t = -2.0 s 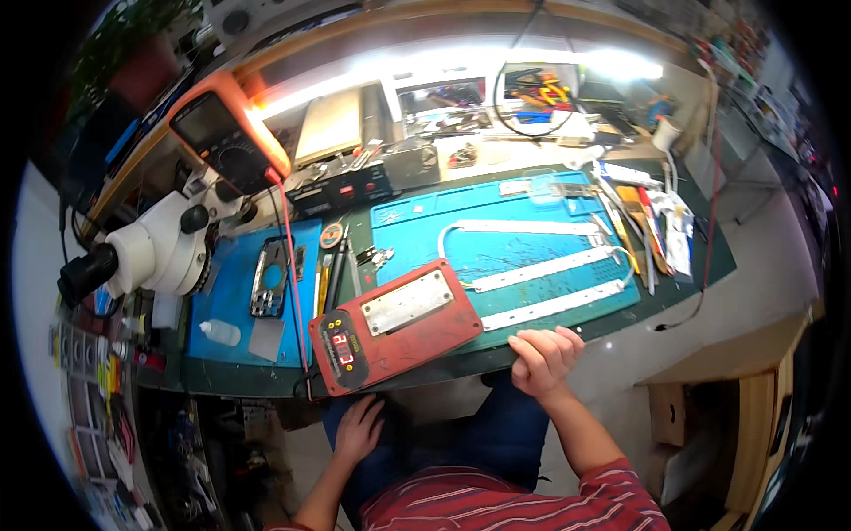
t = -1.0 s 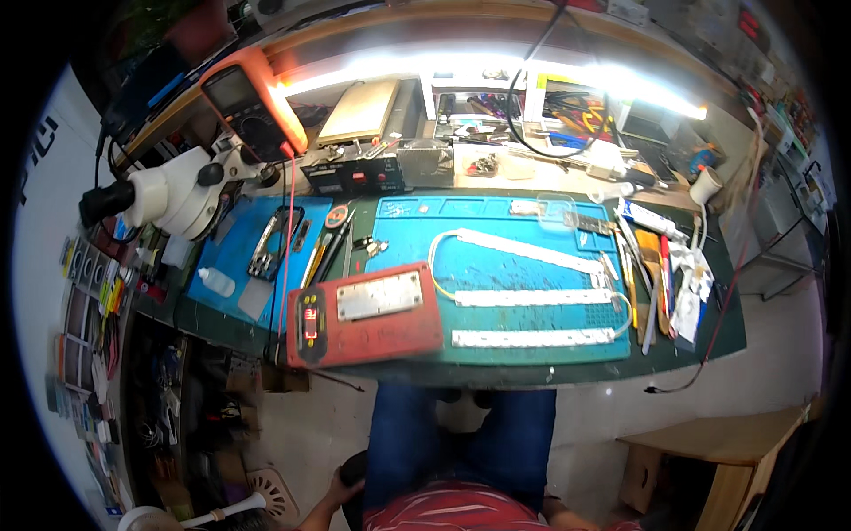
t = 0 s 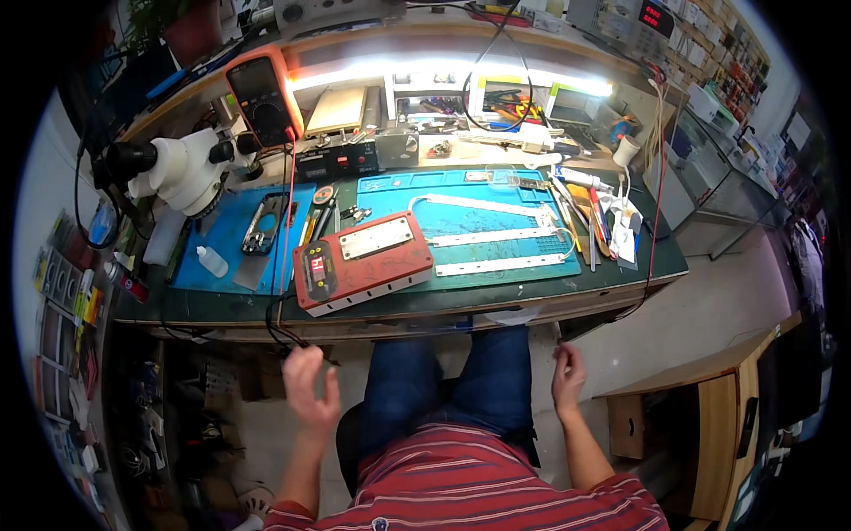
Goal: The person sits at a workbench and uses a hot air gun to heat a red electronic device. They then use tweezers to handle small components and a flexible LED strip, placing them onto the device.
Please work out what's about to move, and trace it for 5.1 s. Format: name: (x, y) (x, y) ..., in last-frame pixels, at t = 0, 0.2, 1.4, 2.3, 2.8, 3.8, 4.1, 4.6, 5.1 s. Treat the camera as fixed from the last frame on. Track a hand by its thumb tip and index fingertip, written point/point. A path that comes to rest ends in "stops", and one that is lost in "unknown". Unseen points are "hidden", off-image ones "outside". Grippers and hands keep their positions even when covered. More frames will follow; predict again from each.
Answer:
red heating plate with digital display: (363, 262) (363, 262) (406, 252) stops
yellow-handled craft knife: (570, 224) (570, 224) (570, 224) (576, 236) (595, 204) (525, 216) (526, 239) (513, 265) (505, 268)
left hand: (335, 371)/(318, 351) (352, 314)/(315, 257) (376, 304)/(372, 218) (279, 268)/(277, 235) (312, 258)/(309, 227) (385, 271)/(378, 251) stops
right hand: (564, 354)/(560, 347) (593, 320)/(590, 310) (593, 229)/(594, 222) (587, 234)/(594, 237) (597, 211)/(604, 211) (525, 227)/(511, 209) (511, 247)/(486, 240) (486, 273)/(473, 252) (479, 274)/(464, 253)

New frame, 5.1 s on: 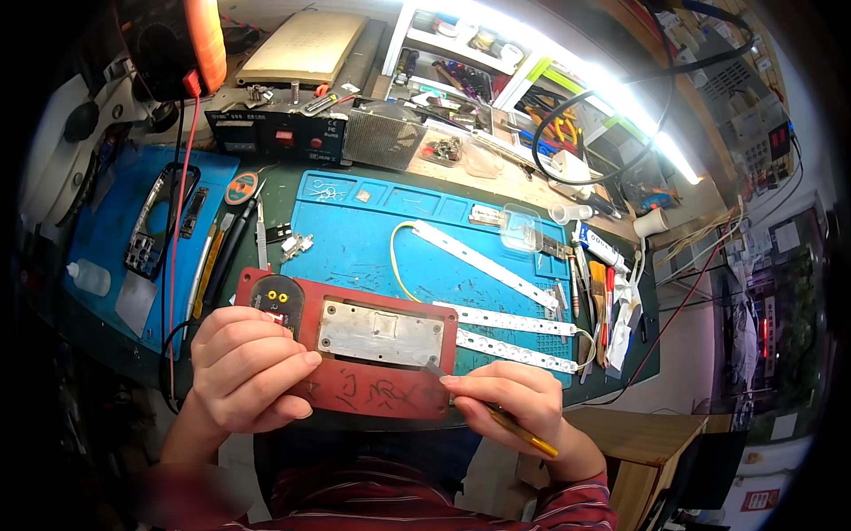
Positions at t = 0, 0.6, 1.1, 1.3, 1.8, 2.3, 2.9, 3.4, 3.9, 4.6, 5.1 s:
yellow-handled craft knife: (499, 416) (499, 414) (500, 416) (490, 414) (485, 411) (498, 422) (497, 410) (505, 415) (502, 410) (514, 389) (515, 387)
right hand: (458, 404)/(448, 381) (456, 397)/(443, 378) (454, 399)/(445, 375) (449, 398)/(438, 376) (445, 394)/(435, 373) (460, 403)/(452, 383) (452, 392)/(443, 369) (468, 397)/(460, 376) (463, 390)/(454, 370) (471, 382)/(460, 365) (469, 384)/(457, 370)

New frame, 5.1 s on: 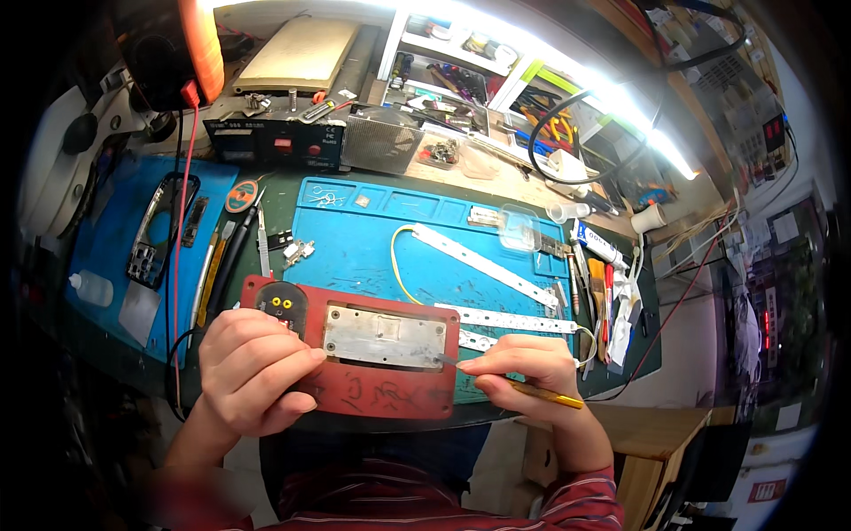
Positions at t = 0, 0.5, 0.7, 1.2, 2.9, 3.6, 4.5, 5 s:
yellow-handled craft knife: (517, 385) (522, 395) (516, 394) (510, 397) (513, 392) (509, 394) (514, 385) (583, 335)
left hand: (328, 404)/(314, 353) (328, 404)/(314, 353) (330, 405)/(313, 352) (328, 405)/(314, 353) (323, 397)/(311, 350) (323, 397)/(312, 352) (321, 394)/(309, 351) (301, 382)/(295, 343)
right hand: (472, 383)/(459, 369) (478, 388)/(467, 375) (472, 390)/(460, 375) (463, 391)/(450, 376) (471, 372)/(460, 357) (470, 372)/(461, 357) (468, 375)/(457, 358) (570, 318)/(576, 302)

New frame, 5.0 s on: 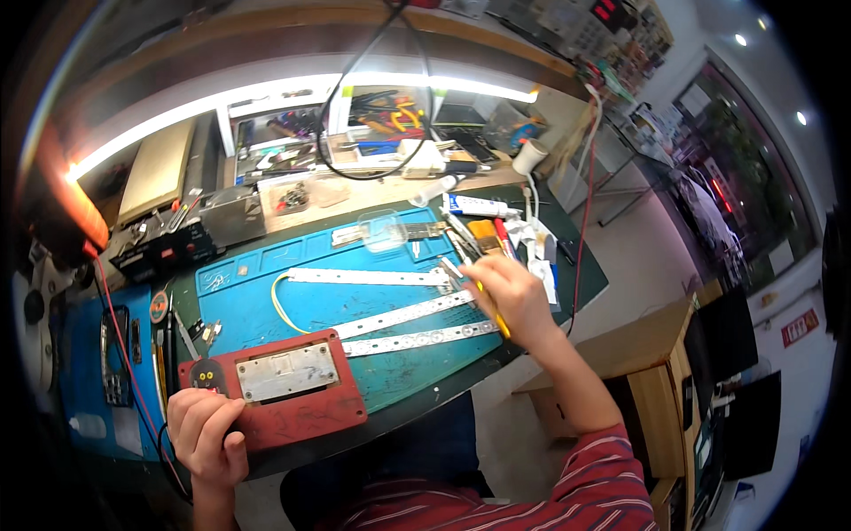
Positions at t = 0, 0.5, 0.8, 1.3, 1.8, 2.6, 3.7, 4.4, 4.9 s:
yellow-handled craft knife: (484, 297) (453, 266) stops
white-handled brush: hidden (530, 259) (524, 248) (535, 253) (371, 365) (387, 409) (415, 434) (527, 258) (528, 250)
left hand: (240, 432)/(232, 406) (228, 424)/(223, 399) (225, 421)/(220, 396) (235, 419)/(230, 397) (233, 417)/(228, 397) (221, 423)/(216, 395) (230, 430)/(222, 401) (241, 443)/(203, 387) (266, 452)/(237, 350)
right hand: (468, 287)/(464, 270) (543, 242)/(547, 241) (517, 239)/(528, 234) (539, 258)/(521, 253) (433, 330)/(403, 331) (447, 353)/(421, 347) (459, 380)/(430, 378) (536, 288)/(531, 263) (481, 332)/(478, 308)

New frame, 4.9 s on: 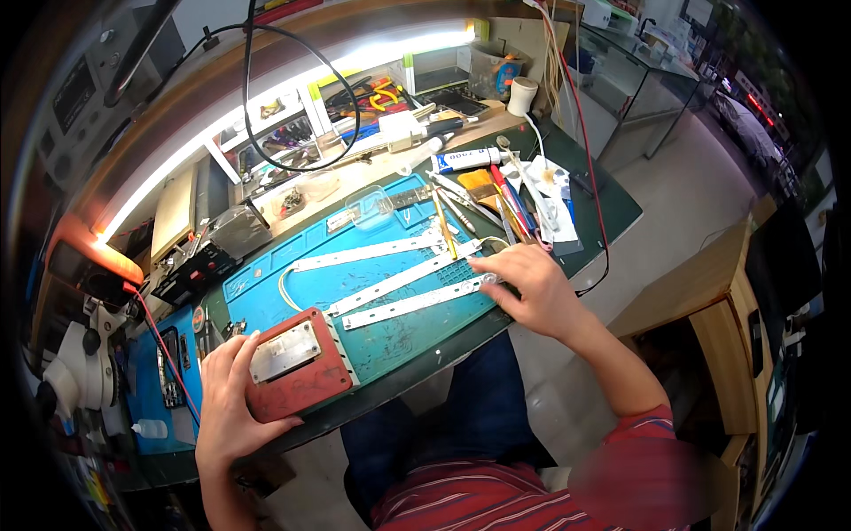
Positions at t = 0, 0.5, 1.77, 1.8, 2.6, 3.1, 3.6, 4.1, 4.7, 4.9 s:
white LED strip with one wired end: (419, 301) (408, 303) (343, 298) (337, 293) (341, 216) (331, 212) (287, 223) (297, 279) (277, 285) (287, 283)
metal tweezers with yellow end: hidden hidden (520, 211) (517, 210) (518, 187) (392, 239) (302, 248) (454, 192) (354, 254) (363, 231)
left hand: (293, 427)/(252, 337) (298, 429)/(248, 337) (262, 304)/(266, 281) (261, 297)/(264, 273) (273, 222)/(276, 205) (274, 214)/(279, 196) (214, 249)/(222, 235) (213, 289)/(220, 276) (243, 312)/(245, 287) (242, 310)/(243, 283)
right hand: (489, 287)/(479, 261) (476, 298)/(463, 283) (510, 211)/(513, 199) (511, 212)/(514, 200) (520, 229)/(515, 222) (393, 269)/(393, 257) (307, 264)/(310, 248) (423, 186)/(410, 196) (339, 265)/(332, 257) (346, 244)/(345, 248)

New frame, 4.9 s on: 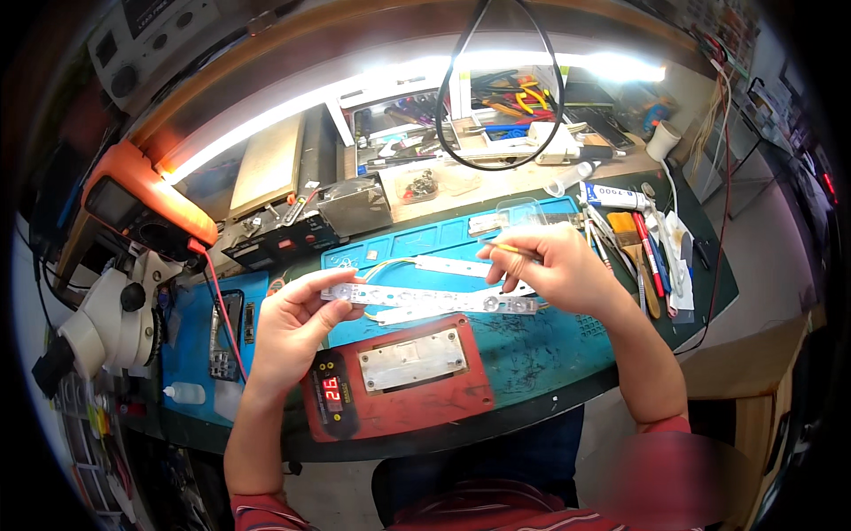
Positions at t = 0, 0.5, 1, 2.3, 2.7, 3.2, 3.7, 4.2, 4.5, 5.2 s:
white LED strip with one wired end: (431, 299) (436, 298) (484, 242) (623, 273) stops
white LED strip wired at both ends: (433, 311) (433, 311) (433, 311) (549, 321) (562, 294) (561, 292) (555, 310) (538, 310) (537, 310) (521, 309)
metal tweezers with yellow end: (516, 252) (517, 269) (589, 259) (648, 317) (614, 314) (663, 293) (656, 296) stops
left hand: (347, 304)/(353, 272) (342, 306)/(346, 270) (353, 295)/(359, 257) (469, 318)/(477, 304) (494, 291)/(490, 281) (489, 298)/(491, 282) (482, 308)/(487, 294) (481, 310)/(480, 291) (480, 311)/(477, 289) (471, 312)/(480, 285)
right hand: (495, 262)/(488, 263) (497, 290)/(487, 280) (567, 269)/(558, 258) (620, 348)/(626, 313) (594, 360)/(607, 321) (654, 292)/(661, 281) (676, 274)/(677, 270) (670, 227)/(668, 227) (666, 240)/(666, 236) (590, 258)/(588, 238)

